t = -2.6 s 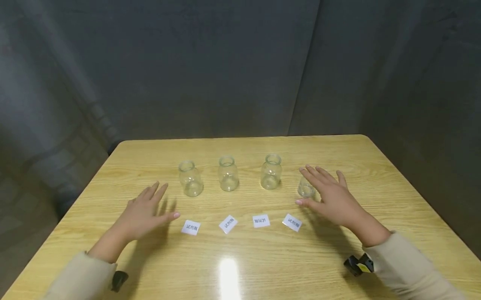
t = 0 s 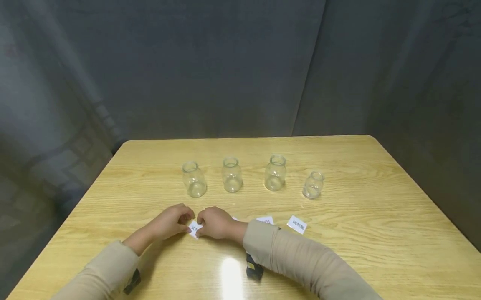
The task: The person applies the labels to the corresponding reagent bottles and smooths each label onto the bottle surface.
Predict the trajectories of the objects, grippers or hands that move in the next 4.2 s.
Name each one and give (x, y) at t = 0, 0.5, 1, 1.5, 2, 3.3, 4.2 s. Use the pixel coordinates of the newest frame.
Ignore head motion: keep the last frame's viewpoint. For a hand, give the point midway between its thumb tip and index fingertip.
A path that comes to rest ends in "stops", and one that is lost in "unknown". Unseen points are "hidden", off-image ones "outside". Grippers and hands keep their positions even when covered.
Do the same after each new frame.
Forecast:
white printed label: (195, 229) (197, 228) (197, 228) (197, 228) (198, 225) (216, 203) (228, 199)
left hand: (193, 227) (194, 227) (195, 227) (196, 227) (197, 222) (211, 201) (220, 200)
right hand: (199, 234) (203, 234) (204, 235) (203, 234) (204, 228) (219, 201) (231, 196)

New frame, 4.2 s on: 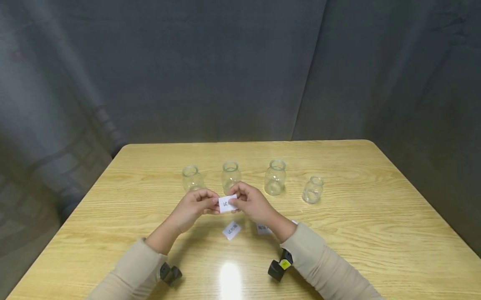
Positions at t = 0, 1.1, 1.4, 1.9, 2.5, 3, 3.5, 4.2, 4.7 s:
left hand: (220, 204) (222, 206) (224, 203) (231, 205) (232, 207) (231, 207) (227, 207) (223, 210) (221, 211)
right hand: (231, 200) (237, 202) (241, 200) (233, 208) (234, 209) (236, 209) (235, 211) (234, 213) (233, 215)

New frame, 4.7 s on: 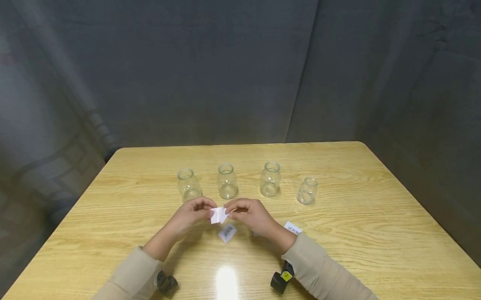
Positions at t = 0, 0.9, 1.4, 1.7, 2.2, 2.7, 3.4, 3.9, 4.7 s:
white printed label: (228, 213) (220, 220) (215, 218) (212, 217) (209, 217) (203, 210) (197, 204) (193, 202) (192, 197)
blank label backing paper: (217, 216) (203, 222) (191, 231) (200, 244) stops
left hand: (217, 213) (201, 220) (189, 223) (194, 219) (203, 217) (197, 210) (191, 206) (188, 204) (186, 199)
right hand: (230, 217) (222, 217) (215, 213) (211, 212) (209, 212) (209, 209) (204, 203) (200, 201) (198, 196)

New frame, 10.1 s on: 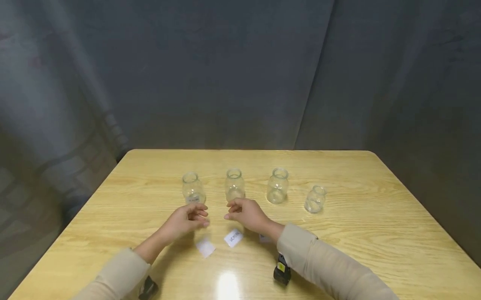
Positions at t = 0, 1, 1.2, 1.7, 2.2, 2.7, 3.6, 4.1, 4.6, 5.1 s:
white printed label: (234, 238) (233, 238) (233, 238) (234, 239) (235, 235) (236, 226) (242, 216) (243, 216) (241, 215) (237, 215)
left hand: (209, 219) (228, 235) (229, 235) (231, 236) (232, 234) (234, 223) (236, 215) stops
right hand: (227, 213) (238, 235) (238, 237) (240, 240) (242, 234) (241, 225) (245, 213) (246, 213) (249, 211) (240, 218)

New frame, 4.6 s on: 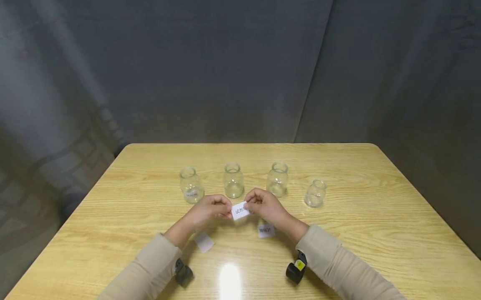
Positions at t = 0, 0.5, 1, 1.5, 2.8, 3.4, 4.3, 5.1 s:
white printed label: (240, 211) (236, 211) (237, 213) (240, 213) (246, 215) (245, 211) (240, 214) (237, 198)
blank label backing paper: hidden hidden hidden (234, 214) (231, 217) (232, 224) (233, 231) (233, 231)
left hand: (233, 210) (236, 212) (239, 215) (233, 214) (228, 216) (230, 220) (237, 214) (232, 199)
right hand: (247, 206) (238, 214) (239, 216) (241, 213) (247, 214) (249, 209) (244, 209) (244, 198)

